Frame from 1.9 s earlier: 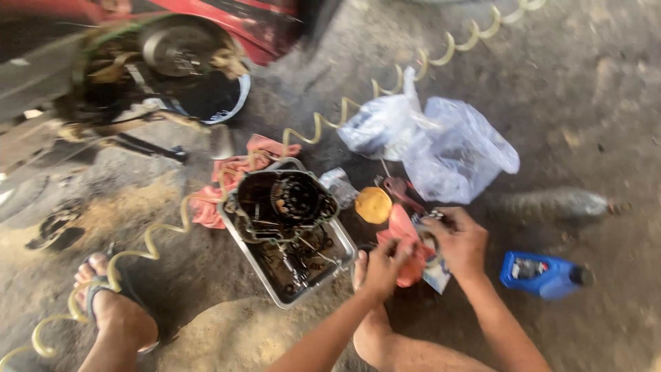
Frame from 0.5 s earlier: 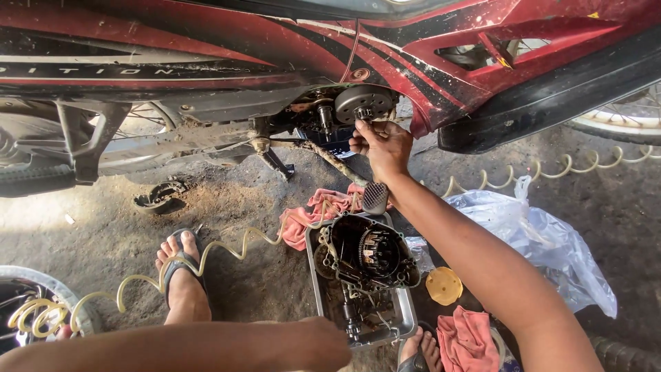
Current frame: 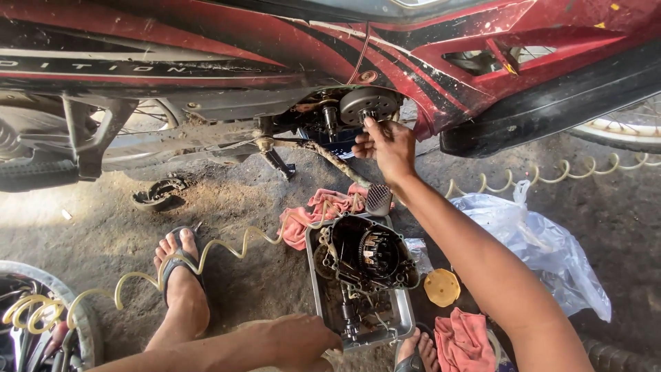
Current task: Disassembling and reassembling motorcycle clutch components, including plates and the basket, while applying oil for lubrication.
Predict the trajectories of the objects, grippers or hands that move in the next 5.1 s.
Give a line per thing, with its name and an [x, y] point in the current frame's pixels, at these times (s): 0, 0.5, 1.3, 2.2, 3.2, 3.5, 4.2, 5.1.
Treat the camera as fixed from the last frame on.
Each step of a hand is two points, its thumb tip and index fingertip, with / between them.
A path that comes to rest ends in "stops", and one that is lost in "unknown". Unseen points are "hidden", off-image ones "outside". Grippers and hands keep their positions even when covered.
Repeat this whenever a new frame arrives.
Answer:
round metal cover: hidden hidden hidden hidden [409, 319] [415, 325] [432, 324] [422, 318]
left hand: [324, 365]/[336, 354] outside/[325, 366] [297, 357]/[304, 341] [359, 325]/[359, 325] [399, 344]/[402, 335] [411, 352]/[411, 344] [380, 313]/[380, 310] [380, 307]/[384, 303]
right hand: [366, 123]/[363, 130] [356, 129]/[359, 133] [404, 221]/[407, 220] [410, 318]/[413, 322] [430, 341]/[425, 325] [434, 333]/[434, 332] [453, 333]/[455, 327] [442, 322]/[443, 317]

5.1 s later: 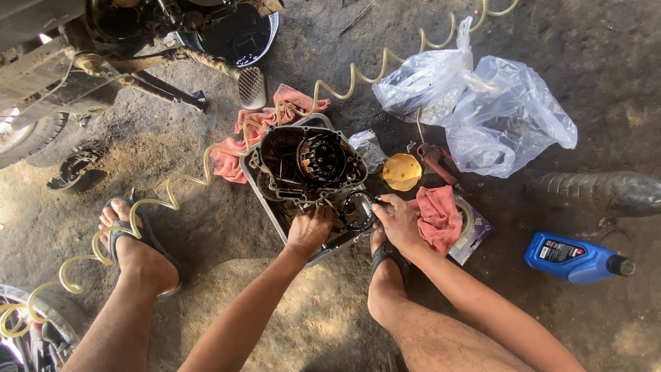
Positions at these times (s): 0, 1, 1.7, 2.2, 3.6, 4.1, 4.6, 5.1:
round metal cover: [357, 211] [364, 211] hidden hidden [298, 239] stops
small metal lock nut: hidden [347, 220] [311, 203] [280, 197] [154, 61] [165, 48] [169, 46] [157, 45]
left hand: [324, 219]/[327, 214] [355, 228]/[357, 232] [302, 227]/[296, 212] [261, 208]/[270, 201] [152, 116]/[152, 105] [166, 115]/[167, 104] stops
right hand: [374, 205]/[377, 201] [384, 217]/[386, 203] [333, 212]/[326, 197] [305, 206]/[301, 193] [160, 66]/[175, 64] [181, 43]/[186, 52] [175, 37]/[187, 56] [162, 26]/[155, 58]

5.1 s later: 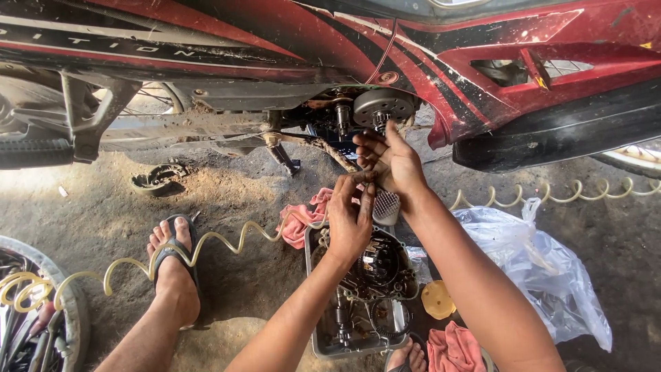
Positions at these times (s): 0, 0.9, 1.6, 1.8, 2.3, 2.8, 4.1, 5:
left hand: [370, 183]/[373, 175] [368, 184]/[371, 176] [369, 187]/[372, 177] [367, 189]/[371, 179] [364, 190]/[370, 180] [364, 191]/[368, 181] [372, 231]/[369, 223] [382, 250]/[357, 246]
right hand: [395, 120]/[370, 132] [399, 121]/[369, 133] [412, 128]/[383, 141] [418, 123]/[387, 135] [401, 126]/[363, 144] [392, 125]/[357, 146] [417, 110]/[373, 131] [438, 185]/[410, 196]

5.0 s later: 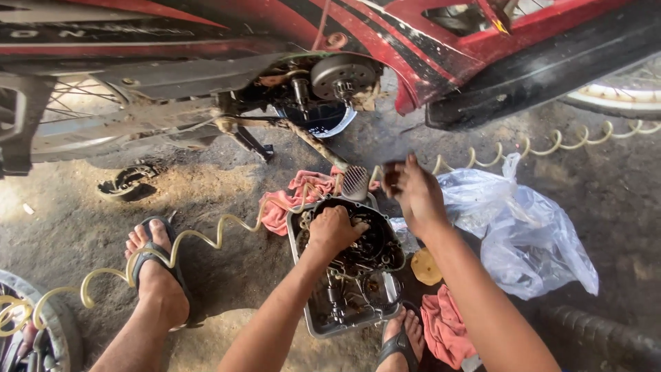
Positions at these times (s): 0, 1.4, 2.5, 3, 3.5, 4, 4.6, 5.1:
clutch basket assembly with toothed gear: [362, 236] [422, 269] [435, 260] [414, 250] [347, 217] [274, 132] [252, 83] [250, 92]
left hand: [365, 226]/[341, 225] [394, 280]/[390, 241] [400, 270]/[390, 232] [389, 262]/[379, 233] [341, 234]/[345, 215] [304, 173]/[296, 147] [278, 125]/[258, 92] [267, 129]/[248, 109]
right hand: [411, 153]/[386, 168] [426, 288]/[448, 253] [434, 267]/[454, 257] [427, 248]/[448, 239] [384, 218]/[409, 212] [339, 151]/[361, 126] [303, 104]/[319, 76] [291, 116]/[304, 87]

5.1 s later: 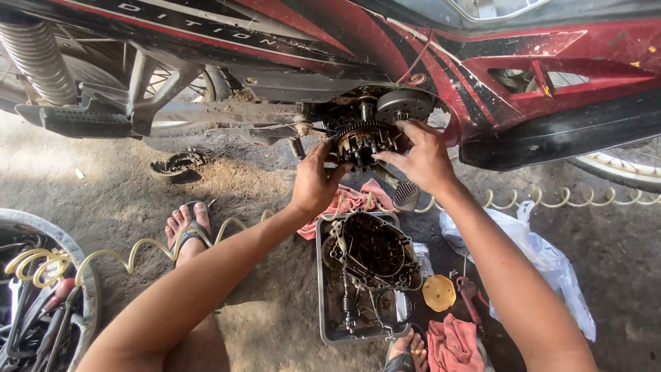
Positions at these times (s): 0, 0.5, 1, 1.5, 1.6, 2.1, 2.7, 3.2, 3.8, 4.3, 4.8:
clutch basket assembly with toothed gear: [368, 144] [367, 144] [365, 140] [365, 142] [365, 142] [365, 135] [367, 134] [366, 134] [366, 133] [374, 134] [372, 130]
left hand: [350, 164]/[332, 140] [350, 162]/[334, 135] [349, 159]/[334, 132] [348, 161]/[333, 132] [348, 158]/[334, 130] [345, 154]/[332, 125] [347, 152]/[336, 120] [346, 149]/[335, 117] [356, 149]/[338, 114] [357, 147]/[355, 118] [356, 143]/[360, 112]
right hand: [377, 156]/[394, 129] [380, 158]/[397, 130] [380, 153]/[400, 126] [380, 156]/[398, 130] [376, 157]/[397, 130] [375, 148]/[396, 124] [376, 149]/[400, 131] [373, 147]/[402, 131] [376, 149]/[405, 125] [370, 146]/[392, 144] [376, 149]/[387, 161]

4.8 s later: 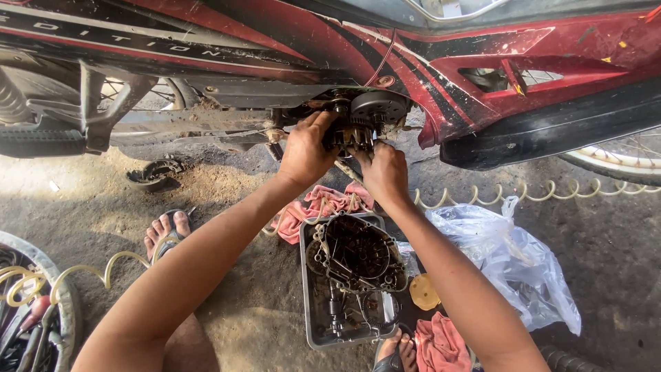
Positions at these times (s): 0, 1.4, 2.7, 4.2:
left hand: [336, 149]/[337, 118] [328, 147]/[324, 116] [329, 145]/[326, 120] [333, 141]/[330, 101]

